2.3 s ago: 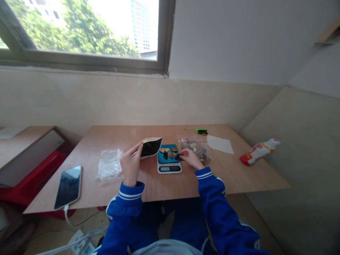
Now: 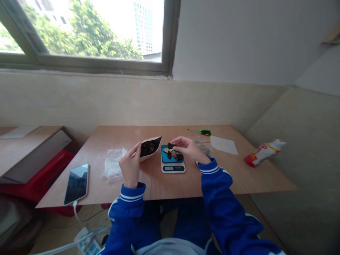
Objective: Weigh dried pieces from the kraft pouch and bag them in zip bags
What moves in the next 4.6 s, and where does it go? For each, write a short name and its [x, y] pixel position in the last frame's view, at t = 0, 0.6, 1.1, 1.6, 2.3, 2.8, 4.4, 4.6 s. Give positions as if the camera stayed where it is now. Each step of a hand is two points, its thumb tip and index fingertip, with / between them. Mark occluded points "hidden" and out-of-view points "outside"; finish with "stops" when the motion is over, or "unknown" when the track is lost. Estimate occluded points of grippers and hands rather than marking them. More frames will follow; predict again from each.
dark dried piece: [171, 146] [170, 151] hidden hidden [174, 153] stops
dark and tan dried pieces: hidden hidden hidden hidden [178, 138] [174, 145] hidden hidden
left hand: [140, 147]/[140, 143] [139, 149]/[139, 145] [150, 152]/[151, 147] [151, 152]/[152, 147] [143, 147]/[143, 144] [141, 149]/[141, 145] [156, 152]/[156, 148] [153, 151]/[153, 147]
right hand: [172, 150]/[169, 145] [169, 152]/[167, 150] [151, 159]/[151, 160] [148, 158]/[144, 159] [181, 144]/[177, 136] [172, 145]/[171, 145] unknown

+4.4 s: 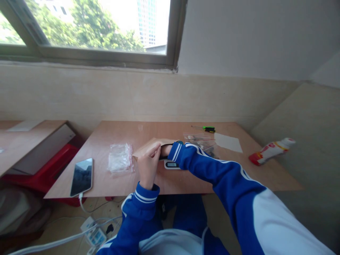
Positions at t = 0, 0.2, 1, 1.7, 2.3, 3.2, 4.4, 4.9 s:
kraft paper pouch with red label: [151, 146] [151, 146] [151, 130] stops
clear zip bag with red seal: hidden hidden hidden [124, 154] [156, 152] [155, 159] [160, 161] [162, 162]
dark dried piece: [183, 154] [183, 154] [183, 154] [183, 154] [183, 154] [183, 154] [182, 154] [185, 147]

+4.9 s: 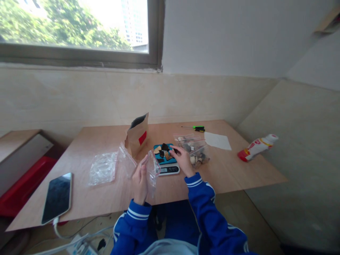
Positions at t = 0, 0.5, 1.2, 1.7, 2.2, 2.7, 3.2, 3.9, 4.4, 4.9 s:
dark dried piece: [167, 154] [167, 154] [166, 156] [171, 153] [165, 152] [151, 170] hidden hidden hidden hidden
dark and tan dried pieces: [165, 147] [165, 147] [165, 147] [165, 147] [165, 147] [165, 147] [162, 148] [165, 142] [147, 164] hidden
left hand: [143, 166]/[147, 157] [138, 164]/[146, 155] [133, 167]/[143, 158] [136, 166]/[146, 158] [140, 163]/[150, 157] [138, 159]/[148, 154] [132, 162]/[144, 156] [131, 163]/[144, 156] [139, 160]/[152, 157] unknown
right hand: [170, 150]/[169, 147] [168, 150]/[165, 146] [164, 158]/[162, 155] [172, 153]/[170, 150] [170, 149]/[169, 147] [149, 168]/[145, 168] [157, 153]/[155, 145] [167, 142]/[166, 138] [149, 165]/[144, 164] [155, 159]/[147, 157]

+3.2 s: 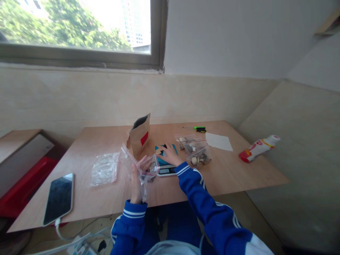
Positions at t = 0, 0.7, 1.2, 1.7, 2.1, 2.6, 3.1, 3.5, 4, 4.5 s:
clear zip bag with red seal: [148, 171] [147, 171] [152, 175] [155, 173] [158, 171] [168, 167] [169, 171] [171, 170] [178, 170] [171, 171]
dark and tan dried pieces: [164, 148] [168, 142] [149, 165] hidden hidden hidden hidden hidden hidden hidden
left hand: [134, 162]/[146, 156] [134, 163]/[146, 157] [141, 160]/[154, 158] unknown
right hand: [159, 154]/[157, 145] [169, 143]/[168, 138] [152, 165]/[147, 164] [158, 160]/[150, 158] [168, 165]/[167, 164] [180, 156]/[184, 147] [177, 162]/[173, 162] [186, 158]/[178, 159] [195, 158]/[188, 162] [182, 162]/[180, 162]

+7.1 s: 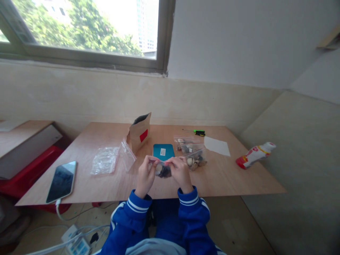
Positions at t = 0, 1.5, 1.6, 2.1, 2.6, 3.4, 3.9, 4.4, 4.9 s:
kraft paper pouch with red label: [139, 133] [139, 133] [139, 133] [139, 133] [139, 133] [144, 135] [146, 146] stops
clear zip bag with red seal: [163, 169] [164, 166] [164, 167] [198, 168] [195, 161] [193, 157] stops
left hand: [157, 160]/[157, 162] [143, 154]/[147, 152] [146, 155]/[150, 152] [149, 159]/[154, 160] [138, 153]/[142, 153] [139, 130]/[142, 130] [145, 151]/[148, 144] [146, 156]/[150, 148] [144, 151]/[147, 144]
right hand: [167, 160]/[163, 165] [178, 171]/[172, 166] [177, 170]/[176, 167] [207, 161]/[214, 159] [191, 157]/[200, 156] [149, 137]/[142, 133] [147, 153]/[148, 154] unknown

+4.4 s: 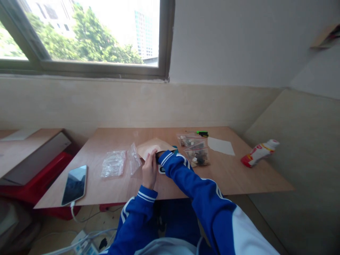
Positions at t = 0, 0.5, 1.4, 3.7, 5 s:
brown dried piece: hidden hidden [171, 141] hidden [170, 157]
left hand: [154, 158]/[157, 150] [152, 152]/[154, 146] [149, 146]/[152, 143] [153, 152]/[155, 147] [143, 149]/[145, 146]

